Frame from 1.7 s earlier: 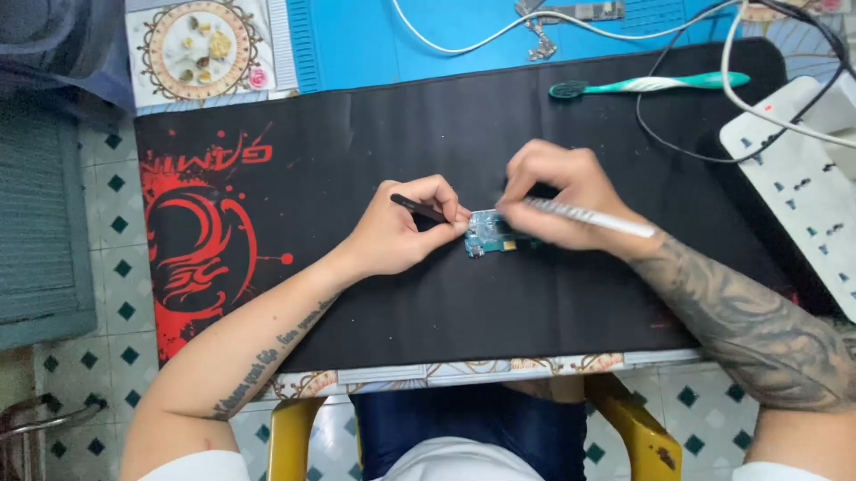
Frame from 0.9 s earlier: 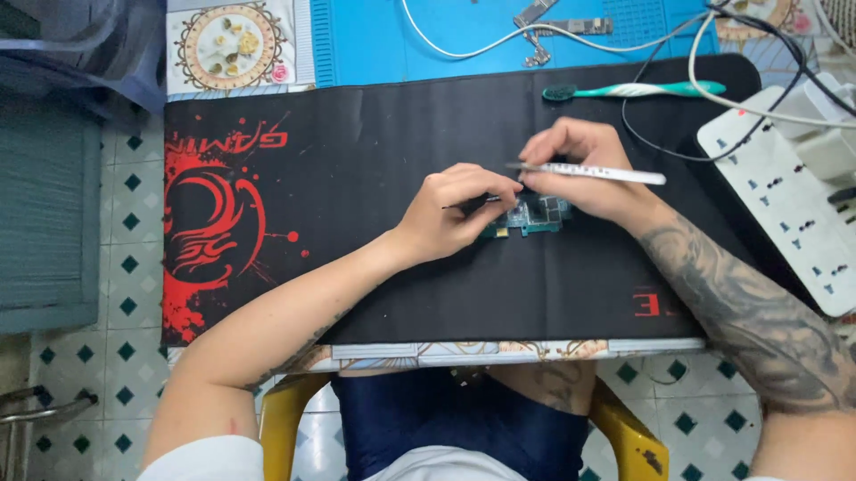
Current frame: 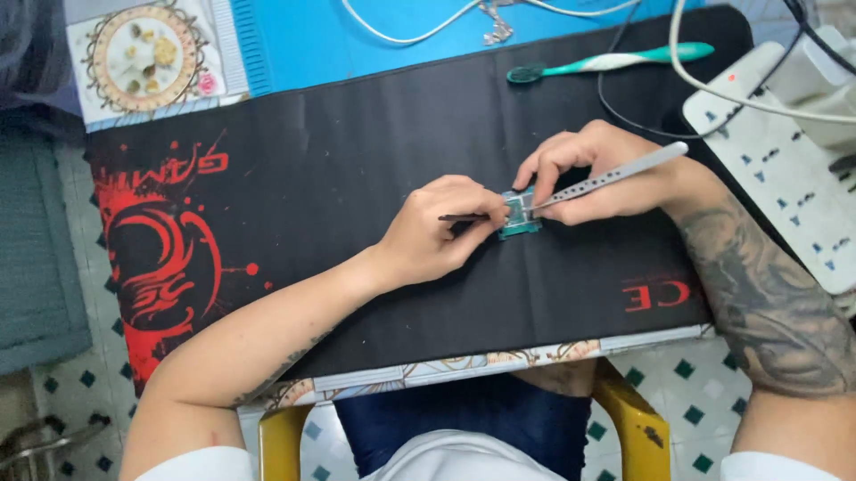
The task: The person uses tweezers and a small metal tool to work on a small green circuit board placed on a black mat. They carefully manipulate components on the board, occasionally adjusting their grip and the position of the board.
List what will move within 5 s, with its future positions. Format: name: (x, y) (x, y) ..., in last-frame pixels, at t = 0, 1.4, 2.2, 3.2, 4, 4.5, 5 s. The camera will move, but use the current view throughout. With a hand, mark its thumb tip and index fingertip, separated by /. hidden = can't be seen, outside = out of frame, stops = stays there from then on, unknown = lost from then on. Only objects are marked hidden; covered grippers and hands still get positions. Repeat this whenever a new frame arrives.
silver perforated tweezers: (605, 178) (590, 225) (598, 209) (570, 254) (567, 260) (584, 249) (563, 263)
right hand: (545, 220)/(542, 212) (525, 211)/(545, 222) (534, 208)/(543, 210) (511, 218)/(544, 231) (513, 220)/(541, 235) (514, 217)/(551, 229) (510, 223)/(540, 234)

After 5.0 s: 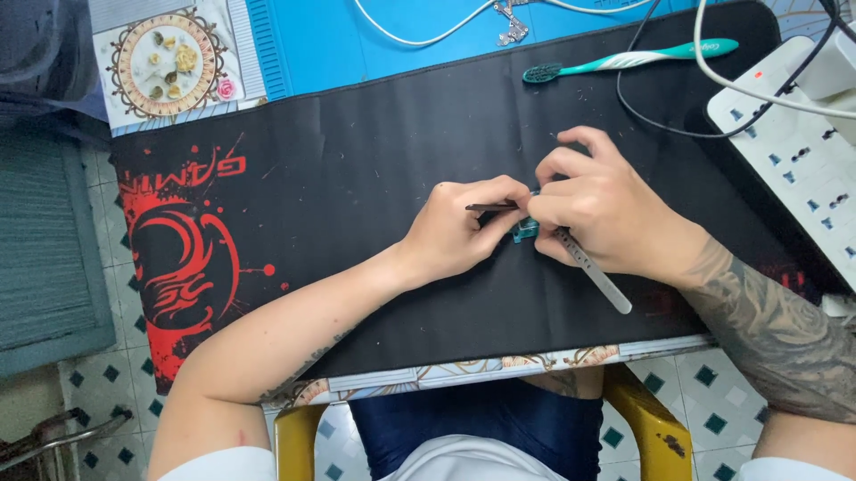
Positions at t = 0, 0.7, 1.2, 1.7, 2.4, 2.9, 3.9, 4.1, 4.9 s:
small green circuit board: (523, 228) (524, 227) (527, 228) (526, 227) (526, 225) (527, 224) (524, 227) (527, 228) (539, 216)
silver perforated tweezers: (584, 262) (589, 258) (594, 258) (595, 259) (598, 255) (596, 247) (592, 253) (592, 253) (626, 171)
right hand: (528, 222)/(560, 233) (528, 219)/(564, 232) (537, 226)/(568, 238) (540, 226)/(569, 236) (531, 232)/(571, 239) (538, 223)/(573, 234) (531, 218)/(562, 229) (536, 216)/(561, 229) (565, 158)/(581, 153)

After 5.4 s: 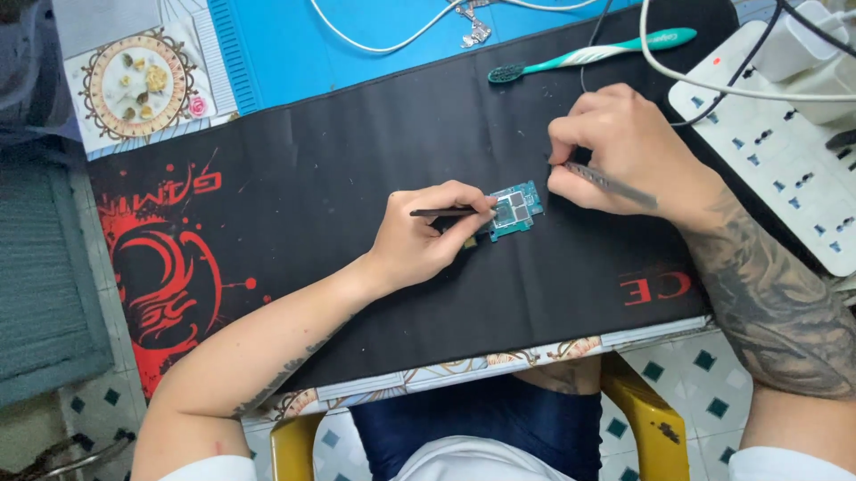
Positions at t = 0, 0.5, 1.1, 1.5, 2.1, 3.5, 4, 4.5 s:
small green circuit board: (503, 215) (521, 209) (521, 212) (520, 213) (518, 212) (430, 246) stops
silver perforated tweezers: (602, 182) (610, 165) (606, 163) (605, 165) (614, 146) (544, 177) (539, 188) (541, 186)
thin black metal tool: (447, 212) (484, 214) (486, 196) (485, 195) (482, 196) (406, 213) stops
left hand: (486, 214)/(489, 212) (516, 217)/(518, 210) (513, 198)/(519, 198) (514, 199)/(518, 197) (510, 201)/(512, 199) (436, 217)/(438, 215) stops
right hand: (559, 173)/(568, 168) (553, 211)/(570, 197) (550, 206)/(567, 192) (549, 208)/(566, 198) (535, 171)/(537, 167) (484, 205)/(497, 204) (481, 212)/(491, 212) (483, 211)/(495, 213)

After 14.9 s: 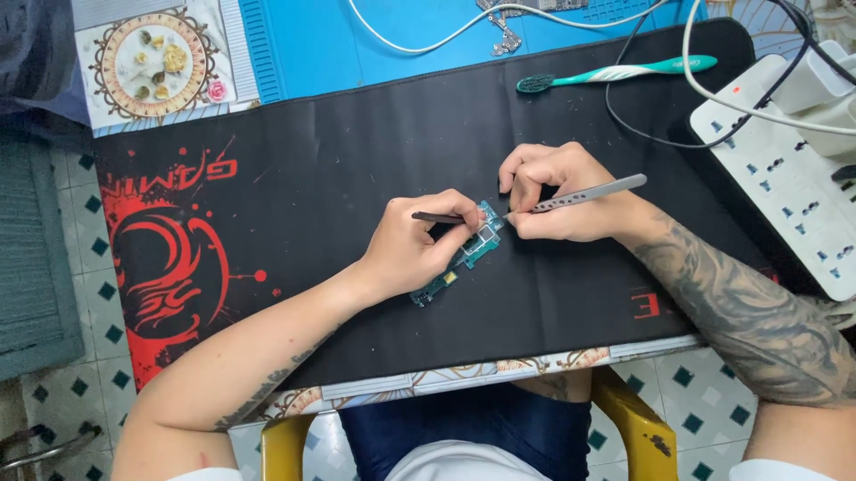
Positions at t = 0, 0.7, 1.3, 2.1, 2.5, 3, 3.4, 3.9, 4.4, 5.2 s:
small green circuit board: (467, 250) (462, 237) (469, 206) (469, 204) (472, 207) stops
silver perforated tweezers: (572, 198) (578, 178) (578, 177) (574, 183) (577, 183) stops
left hand: (470, 223)/(478, 225) (470, 216)/(476, 219) (470, 200)/(471, 201) (468, 198)/(474, 204) (467, 203)/(475, 206) (471, 203)/(475, 206) (466, 204)/(474, 208) (472, 205)/(476, 209) stops
right hand: (513, 217)/(524, 222) (513, 192)/(528, 194) (516, 189)/(547, 186) (503, 192)/(538, 193) (508, 196)/(542, 193) stops

